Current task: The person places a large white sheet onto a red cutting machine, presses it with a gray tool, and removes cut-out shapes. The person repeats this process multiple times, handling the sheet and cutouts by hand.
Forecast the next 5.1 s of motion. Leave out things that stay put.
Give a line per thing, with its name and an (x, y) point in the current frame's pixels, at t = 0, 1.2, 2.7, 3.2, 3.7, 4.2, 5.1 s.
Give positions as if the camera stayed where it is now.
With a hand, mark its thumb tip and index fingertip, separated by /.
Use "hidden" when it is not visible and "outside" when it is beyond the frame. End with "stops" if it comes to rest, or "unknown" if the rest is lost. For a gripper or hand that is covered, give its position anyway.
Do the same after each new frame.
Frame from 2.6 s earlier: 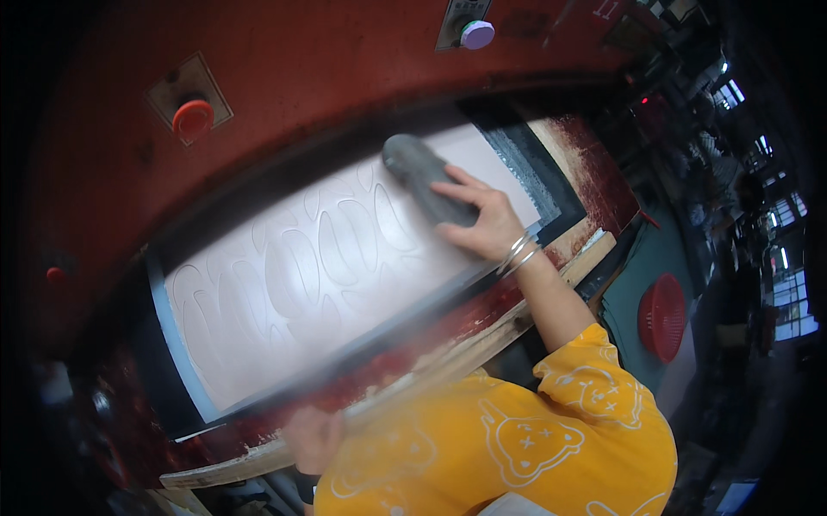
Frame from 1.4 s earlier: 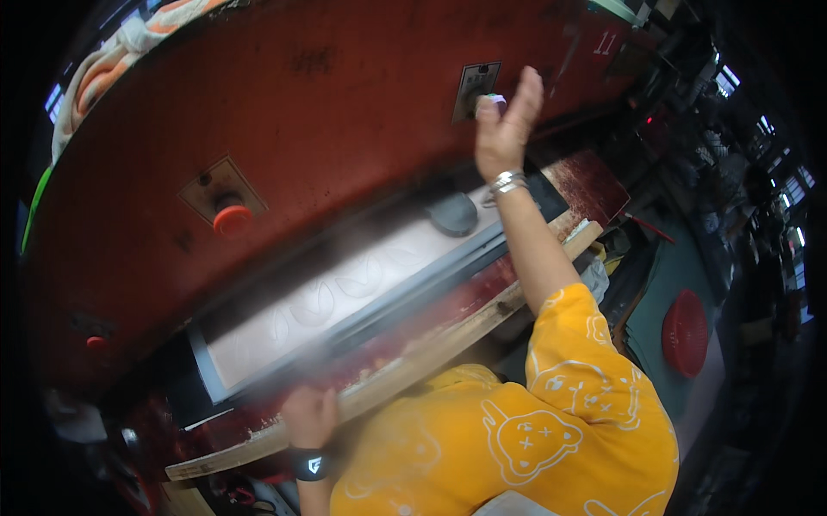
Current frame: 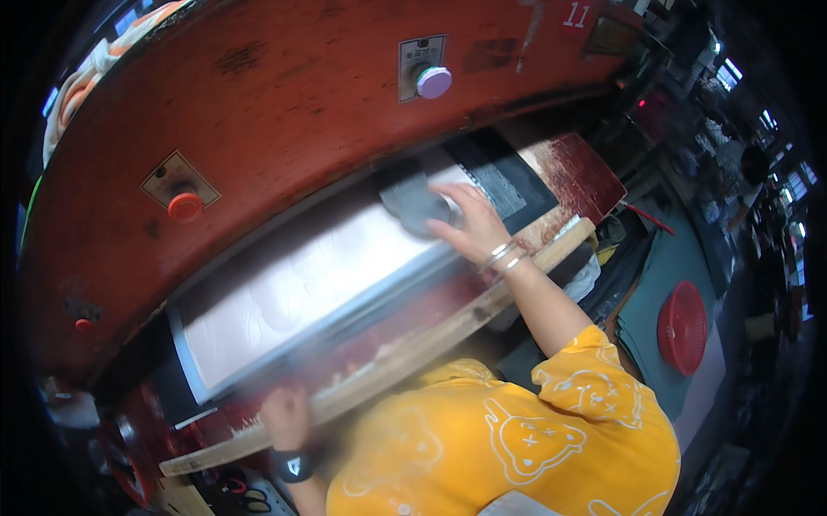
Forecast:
gray sole-shaped cutting die: (413, 200) (442, 163) (412, 168) (426, 179) (426, 179) (426, 179) (415, 174)
large white sheet: (317, 277) (329, 251) (301, 263) (316, 240) (340, 192) (351, 186) (313, 260)
red sliding press table with wooden rail: (388, 333) (408, 347) stops
left hand: (300, 390)/(294, 406) (197, 338)/(181, 325) (410, 245)/(399, 207) (408, 251)/(389, 209) (420, 264)/(382, 219) (422, 265)/(375, 225) (388, 276)/(367, 246)
right hand: (426, 234)/(430, 199) (453, 169)/(453, 147) (421, 211)/(420, 172) (475, 211)/(473, 188) (464, 256)/(463, 215) (468, 258)/(461, 215) (434, 223)/(428, 183)

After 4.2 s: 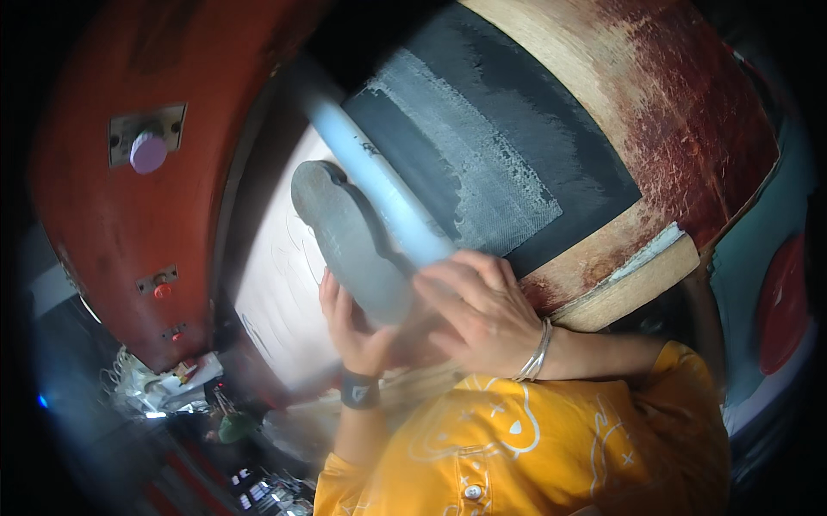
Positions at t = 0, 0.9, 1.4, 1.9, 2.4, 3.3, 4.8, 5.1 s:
gray sole-shaped cutting die: (349, 243) (338, 238) (464, 130) (462, 163) stops
large white sheet: (284, 277) (304, 307) (334, 260) (302, 304) (308, 313) (331, 285) (306, 311) (313, 302)
bunch of white V-shaped cutouts: hidden hidden hidden hidden hidden (271, 328) (310, 338) (256, 361)
left hand: (402, 318)/(346, 271) (373, 327)/(341, 307) (284, 358)/(268, 356) (270, 358)/(266, 350) (283, 375)/(266, 371) (254, 323)/(243, 310) (296, 344)/(291, 336) (246, 361)/(236, 353)
right hand: (439, 333)/(419, 281) (402, 268)/(370, 220) (534, 173)/(514, 121) (429, 199)/(437, 146) (475, 245)/(474, 217) (459, 290)/(442, 281) (356, 354)/(351, 347) (363, 335)/(368, 332)

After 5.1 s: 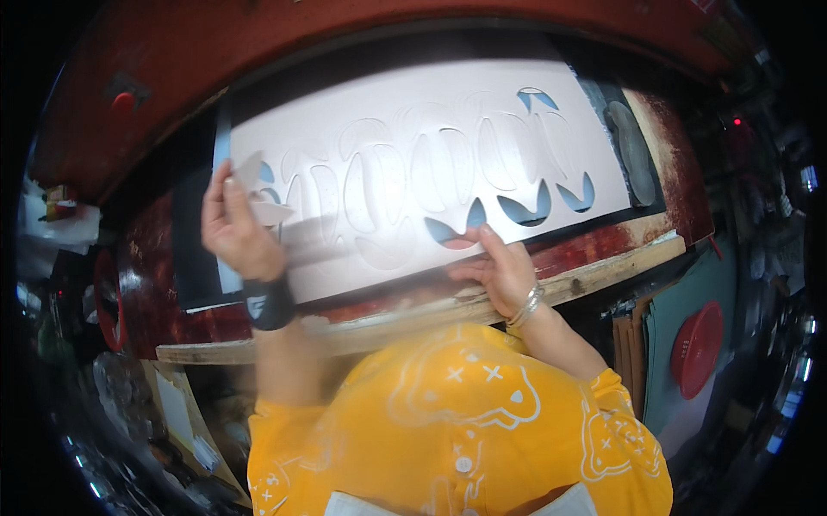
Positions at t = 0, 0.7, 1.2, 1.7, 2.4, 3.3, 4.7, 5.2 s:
large white sheet: (420, 168) (405, 174) (391, 175) (387, 174) (367, 182) (242, 136) (212, 107) (387, 164)
bunch of white V-shaped cutouts: (258, 193) (234, 218) (236, 253) (324, 258) (289, 275) (195, 256) stops
left hand: (251, 177)/(246, 154) (263, 205)/(263, 183) (236, 247)/(231, 223) (324, 265)/(320, 247) (281, 280)/(279, 260) (237, 203)/(206, 173) (342, 187)/(338, 153) (295, 176)/(313, 158)
right hand: (481, 224)/(457, 235) (407, 257)/(389, 273) (377, 260)/(359, 264) (366, 257)/(348, 257) (323, 279)/(305, 277) (297, 62)/(238, 115) (274, 5)/(202, 64) (288, 342)/(286, 357)

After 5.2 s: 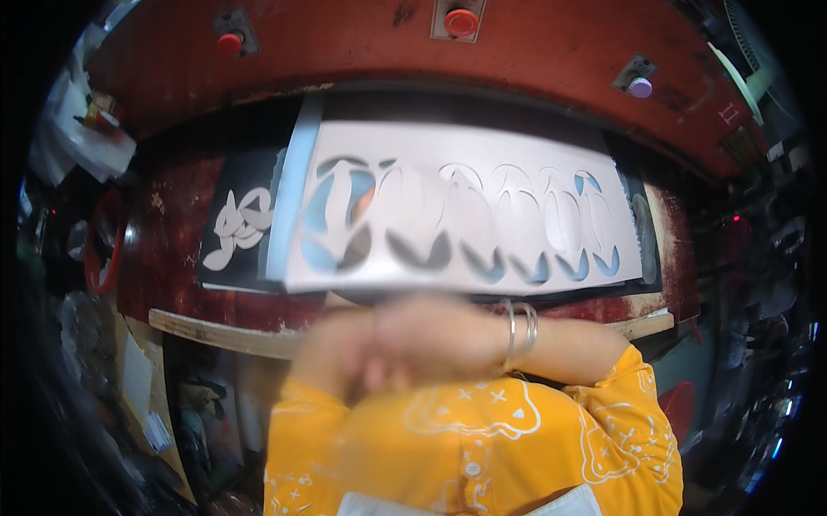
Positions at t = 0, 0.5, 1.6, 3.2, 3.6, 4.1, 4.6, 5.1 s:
large white sheet: (459, 206) (462, 206) (482, 207) (552, 132) (516, 223) (511, 221) (511, 223) (524, 228)
stack of white crescent cutouts: hidden (427, 185) (462, 277) (602, 122) (583, 183) (577, 233) (673, 193) (564, 206)
left hand: (373, 191)/(392, 180) (380, 199)/(402, 190) (420, 158)/(443, 177) (465, 195)/(461, 180) (495, 220)/(490, 200) (486, 217)/(489, 204) (470, 196)/(486, 195) (467, 208)/(491, 200)
right hand: (389, 332)/(364, 350) (411, 204)/(429, 174) (467, 334)/(481, 315) (588, 144)/(566, 121) (553, 210)/(544, 173) (570, 209)/(562, 202) (663, 183)/(656, 151) (555, 211)/(558, 198)

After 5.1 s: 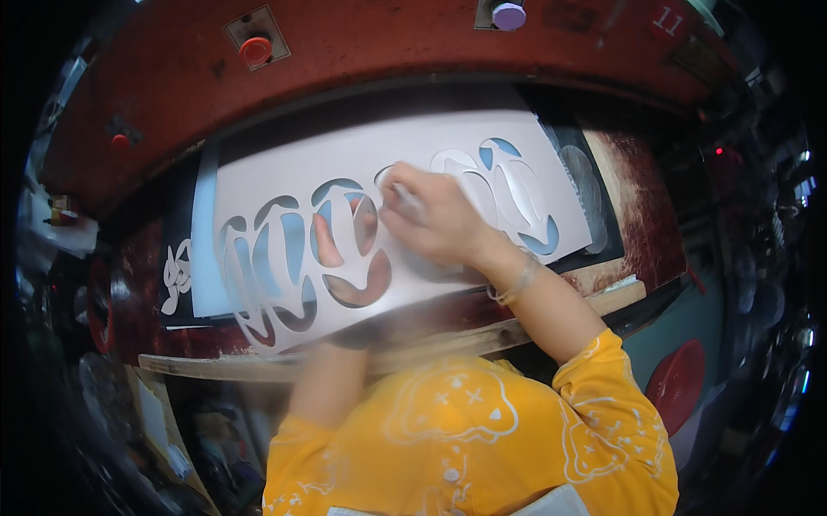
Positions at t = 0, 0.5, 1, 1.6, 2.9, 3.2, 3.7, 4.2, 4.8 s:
large white sheet: (394, 226) (399, 221) (378, 217) (397, 220) (421, 210) (413, 216) (430, 205) stops
stack of white crescent cutouts: (408, 197) (433, 190) (515, 164) (387, 152) (608, 182) (480, 171) (528, 170) (524, 158) (525, 166)
left hand: (317, 224)/(350, 206) (338, 224)/(349, 219) (388, 217)/(384, 201) (388, 176)/(402, 170) (428, 155)/(471, 177) (435, 202)/(442, 184) (444, 151)/(468, 165) (440, 150)/(458, 179) (437, 148)/(472, 161)
right hand: (392, 208)/(403, 188) (420, 208)/(434, 187) (500, 163)/(502, 142) (406, 149)/(386, 131) (595, 158)/(599, 145) (480, 184)/(490, 162) (526, 176)/(539, 165) (514, 176)/(523, 168) (518, 184)/(533, 159)

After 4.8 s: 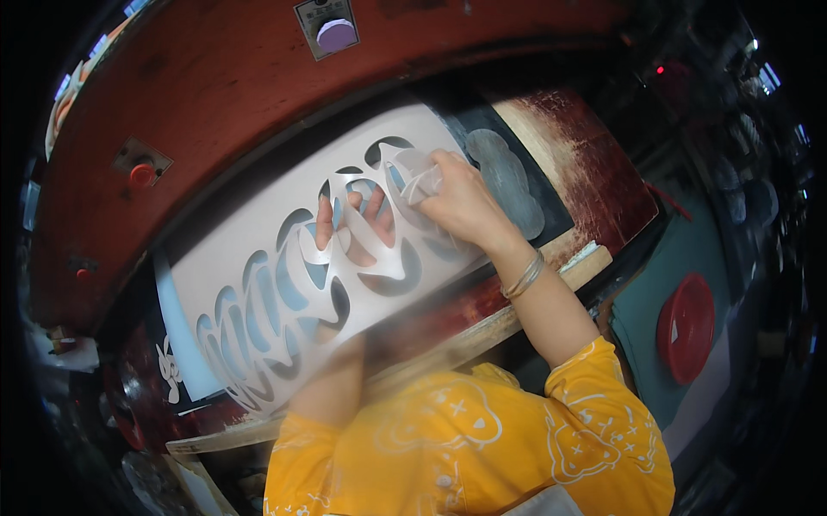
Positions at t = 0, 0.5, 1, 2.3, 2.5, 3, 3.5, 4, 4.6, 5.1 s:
large white sheet: (329, 252) (317, 261) (249, 262) (307, 261) (330, 260) (329, 260) (198, 225) (197, 224) (195, 350) (211, 335)
stack of white crescent cutouts: (419, 178) (396, 249) (331, 114) (420, 279) (423, 299) (409, 293) (254, 47) outside (191, 319) (175, 372)
few loose white cutouts: hidden hidden (371, 184) hidden hidden hidden (360, 242) (185, 327) (160, 362) (160, 362)
left hand: (320, 199)/(354, 200) (303, 199)/(354, 177) (316, 218)/(344, 193) (402, 441)/(418, 418) (329, 155)/(343, 130) (300, 198)/(310, 187) (427, 231)/(418, 198) (209, 312)/(205, 295) (218, 394)/(210, 389) (247, 397)/(215, 373)
right hand: (415, 201)/(429, 166) (386, 255)/(370, 214) (321, 170)/(301, 125) (407, 280)/(379, 253) (426, 294)/(395, 274) (414, 291)/(382, 264) (248, 96)/(238, 62) (348, 22)/outside (186, 362)/(176, 331) (280, 222)/(275, 187)

